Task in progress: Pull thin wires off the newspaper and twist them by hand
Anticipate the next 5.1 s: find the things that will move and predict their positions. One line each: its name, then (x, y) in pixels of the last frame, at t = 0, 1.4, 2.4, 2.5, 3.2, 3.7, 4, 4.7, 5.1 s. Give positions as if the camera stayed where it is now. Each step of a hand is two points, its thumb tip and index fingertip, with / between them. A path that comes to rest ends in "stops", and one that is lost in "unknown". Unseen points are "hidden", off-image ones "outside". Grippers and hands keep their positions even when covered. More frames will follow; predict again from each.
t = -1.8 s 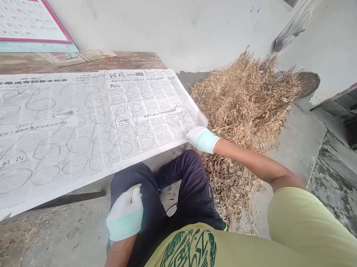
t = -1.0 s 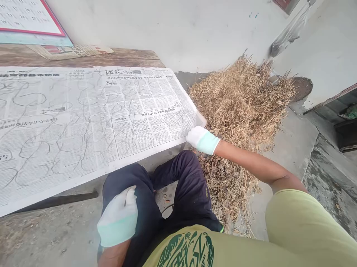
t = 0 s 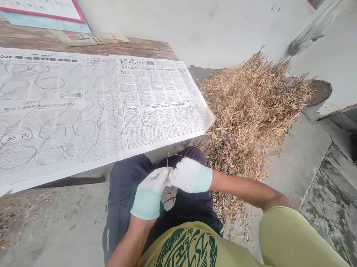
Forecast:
thin metal wire: (168, 163) (153, 180) (132, 180) (132, 181) (131, 175) (134, 171) (146, 165) (156, 162) (157, 165)
left hand: (170, 168)/(172, 170) (138, 165)/(138, 170) (159, 171)/(162, 176) (160, 171)/(164, 177) (156, 170)/(160, 176) (157, 169)/(160, 169) (159, 172)/(160, 164) (157, 174)/(151, 164) (157, 171)/(156, 166)
right hand: (172, 180)/(176, 179) (172, 160)/(172, 167) (166, 158)/(159, 158) (167, 159)/(159, 157) (163, 165)/(157, 159) (164, 165)/(158, 161) (164, 166)/(157, 165) (165, 171)/(161, 173) (164, 173)/(159, 173)

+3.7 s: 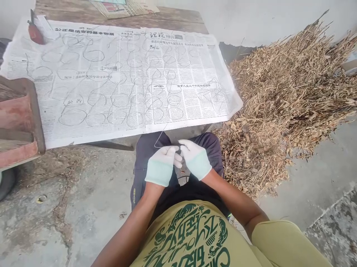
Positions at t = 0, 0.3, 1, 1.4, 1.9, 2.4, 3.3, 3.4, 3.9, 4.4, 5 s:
thin metal wire: (156, 145) (166, 143) (175, 141) (176, 145) (177, 146) (178, 158) (171, 154) (172, 153) (171, 153) (168, 155) (166, 160)
left hand: (176, 148)/(178, 148) (178, 151)/(179, 144) (175, 152)/(170, 142) (175, 150)/(175, 145) (176, 151)/(177, 156) (172, 156)/(174, 162) (174, 163)/(176, 169) (174, 163)/(176, 168) (169, 163)/(171, 174) (170, 164)/(175, 167) (168, 168)/(173, 173)
right hand: (183, 145)/(177, 141) (182, 146)/(177, 144) (182, 151)/(179, 152) (181, 152)/(177, 152) (180, 144)/(175, 143) (179, 146)/(177, 151) (174, 154)/(172, 158) (174, 154)/(172, 158) (174, 154)/(172, 159) (174, 157)/(171, 158) (174, 163)/(171, 163)

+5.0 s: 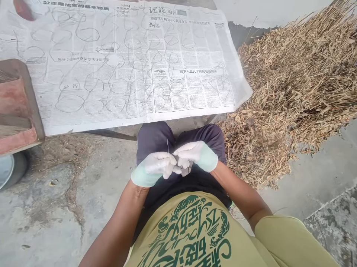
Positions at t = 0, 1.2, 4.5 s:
thin metal wire: (168, 151) (180, 152) hidden
left hand: (170, 159)/(175, 164) (184, 158)/(184, 161) (162, 147)/(165, 145)
right hand: (176, 155)/(173, 154) (180, 129)/(178, 134) (229, 64)/(233, 67)

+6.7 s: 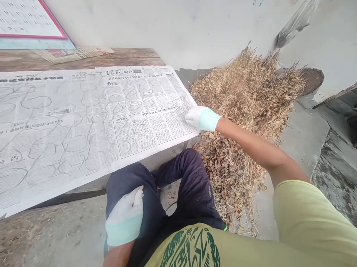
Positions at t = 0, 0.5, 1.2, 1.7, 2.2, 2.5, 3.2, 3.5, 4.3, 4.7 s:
thin metal wire: (181, 106) (187, 101) (181, 90) (143, 142) (138, 177) (141, 183) (134, 194) (128, 187) (123, 182) (132, 179)
left hand: (138, 191)/(140, 187) (139, 190)/(141, 187) (141, 190)/(146, 187) (145, 164)/(147, 157) (127, 170)/(134, 169) (126, 176)/(133, 174) (121, 181)/(124, 180) (117, 186)/(135, 185) (144, 184)/(149, 184) (153, 182)/(153, 182)
right hand: (190, 119)/(190, 123) (192, 100)/(191, 102) (185, 86)/(182, 90) (146, 122)/(148, 126) (147, 172)/(142, 171) (149, 167)/(146, 172) (156, 170)/(162, 191) (158, 169)/(161, 191) (154, 174)/(145, 173) (159, 172)/(152, 170)

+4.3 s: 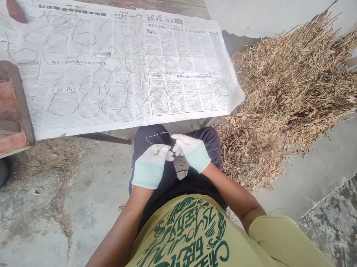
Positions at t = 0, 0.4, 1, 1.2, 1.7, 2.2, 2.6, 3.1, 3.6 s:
thin metal wire: (151, 139) (157, 139) (161, 138) (164, 138) (163, 139) (159, 141) (159, 140) (165, 140) (168, 138)
left hand: (167, 146)/(170, 148) (173, 147)/(174, 148) (173, 147)/(173, 145) (173, 149)/(174, 146) (175, 149)/(173, 144) (174, 149)/(172, 146) (173, 147)/(171, 143) (171, 150)/(168, 140) (171, 150)/(170, 140)

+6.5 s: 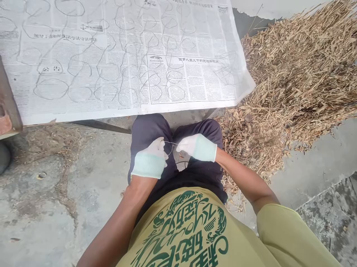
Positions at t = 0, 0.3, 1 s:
right hand: (182, 148)/(177, 154) (182, 144)/(177, 152) (189, 129)/(187, 130)

